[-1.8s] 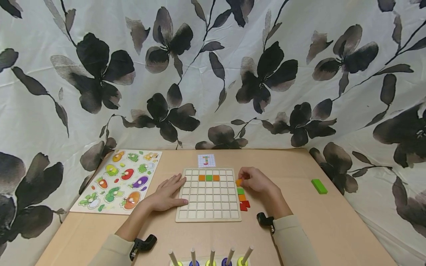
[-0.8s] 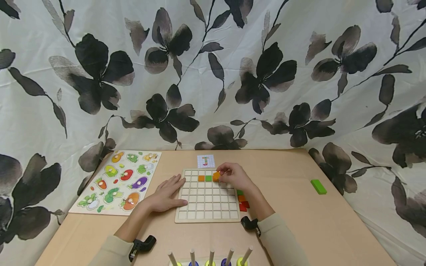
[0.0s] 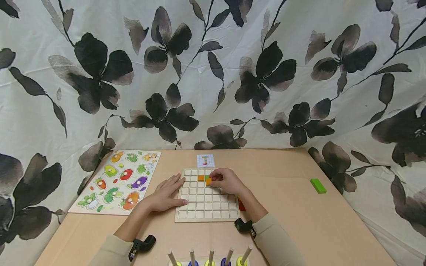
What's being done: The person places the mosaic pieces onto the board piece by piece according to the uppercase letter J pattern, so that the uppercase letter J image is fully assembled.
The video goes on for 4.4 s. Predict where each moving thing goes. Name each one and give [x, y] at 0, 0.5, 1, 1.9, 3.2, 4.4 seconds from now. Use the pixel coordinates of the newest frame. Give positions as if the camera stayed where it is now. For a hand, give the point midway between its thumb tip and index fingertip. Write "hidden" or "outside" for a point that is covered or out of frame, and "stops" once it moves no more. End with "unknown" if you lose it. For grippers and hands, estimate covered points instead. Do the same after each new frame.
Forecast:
right hand: [208, 183] [208, 185] [207, 186] [214, 177] [233, 182] [237, 191]

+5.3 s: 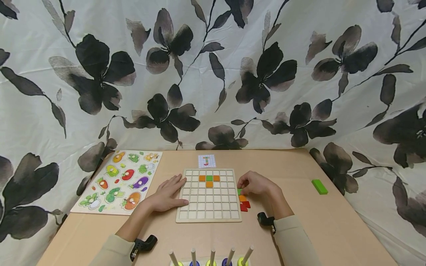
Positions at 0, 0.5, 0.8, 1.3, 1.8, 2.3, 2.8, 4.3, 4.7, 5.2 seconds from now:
green square tile: [240, 191] [240, 189] [240, 185] [235, 179] [226, 177] [218, 180] [211, 184] [209, 190] stops
right hand: [238, 193] [238, 191] [238, 187] [234, 178] [226, 177] [217, 181] [210, 186] [208, 193] [208, 193] [212, 185]

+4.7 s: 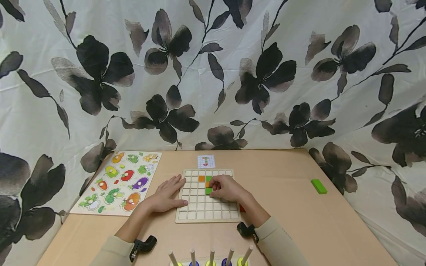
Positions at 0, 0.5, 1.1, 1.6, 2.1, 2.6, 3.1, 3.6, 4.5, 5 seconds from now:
orange square tile: [242, 199] [242, 199] [242, 199] [242, 199] [242, 199] [242, 199] [242, 199] [241, 199] [240, 191] [238, 188]
right hand: [208, 194] [212, 185] [223, 182] [231, 185] [235, 192] [237, 196] [240, 199] [240, 200] [237, 192] [236, 187]

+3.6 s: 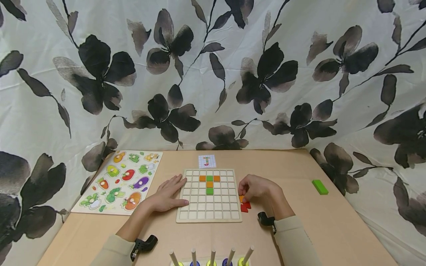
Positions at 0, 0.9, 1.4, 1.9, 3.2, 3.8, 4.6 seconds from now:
orange square tile: [242, 199] [241, 192] [239, 188] [229, 184] [211, 197] stops
right hand: [241, 200] [238, 192] [237, 187] [228, 184] [210, 200] stops

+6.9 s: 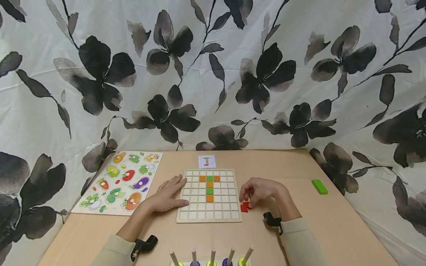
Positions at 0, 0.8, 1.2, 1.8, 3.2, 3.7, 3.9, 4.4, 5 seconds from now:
red quarter-circle tile: [246, 204] [246, 204] [246, 204] [247, 202] [237, 185] [227, 183] [222, 185] [214, 192] [210, 198]
right hand: [244, 206] [244, 207] [245, 207] [245, 206] [236, 188] [225, 185] [219, 186] [212, 192] [208, 198]

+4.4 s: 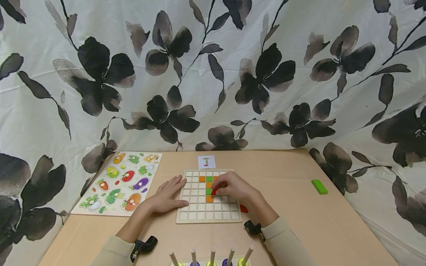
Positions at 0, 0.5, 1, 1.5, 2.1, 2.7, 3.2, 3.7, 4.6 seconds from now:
red quarter-circle tile: [214, 192] [210, 198] [209, 202] [209, 206] stops
right hand: [212, 193] [208, 198] [207, 203] [206, 207] [206, 210] [206, 209] [208, 199] [223, 193] [242, 203]

